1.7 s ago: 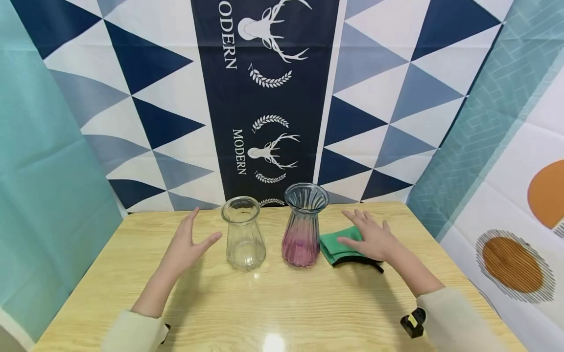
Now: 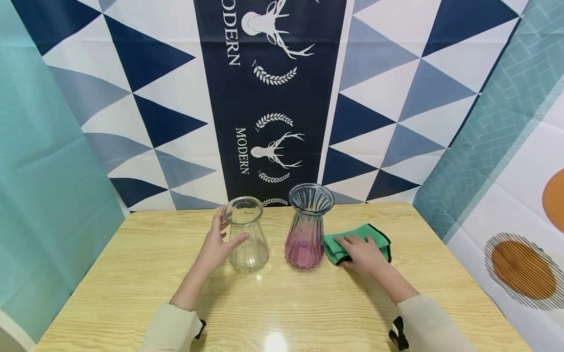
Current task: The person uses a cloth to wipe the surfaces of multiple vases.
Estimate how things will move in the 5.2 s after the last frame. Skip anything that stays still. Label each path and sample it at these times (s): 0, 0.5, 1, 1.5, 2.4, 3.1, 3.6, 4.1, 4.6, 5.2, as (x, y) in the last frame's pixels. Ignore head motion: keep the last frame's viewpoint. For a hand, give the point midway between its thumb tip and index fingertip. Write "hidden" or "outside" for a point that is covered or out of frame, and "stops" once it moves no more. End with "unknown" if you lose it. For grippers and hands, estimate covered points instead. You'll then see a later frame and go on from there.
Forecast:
green cloth with black trim: (357, 242) (353, 243) (358, 243) (358, 243) (323, 253) (278, 251) (268, 247) (263, 248) (266, 265) (264, 255)
right hand: (348, 250) (351, 241) (366, 225) (369, 220) (333, 236) (290, 231) (276, 228) (272, 233) (275, 250) (276, 241)

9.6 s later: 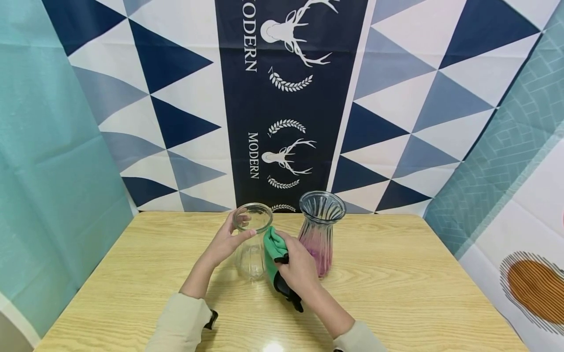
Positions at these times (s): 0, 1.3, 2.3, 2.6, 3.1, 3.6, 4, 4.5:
green cloth with black trim: (277, 263) (278, 270) (279, 274) (279, 273) (275, 267) stops

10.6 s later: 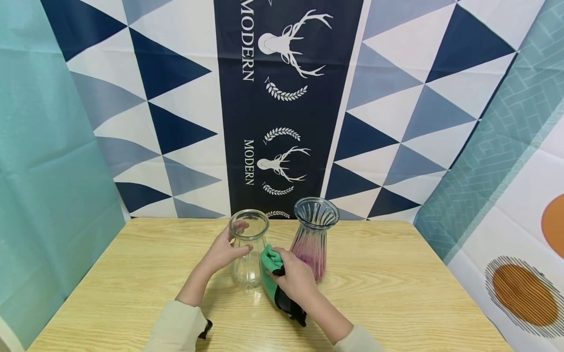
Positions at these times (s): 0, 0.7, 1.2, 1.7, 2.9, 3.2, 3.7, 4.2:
green cloth with black trim: (275, 280) (271, 271) (274, 278) (273, 268) stops

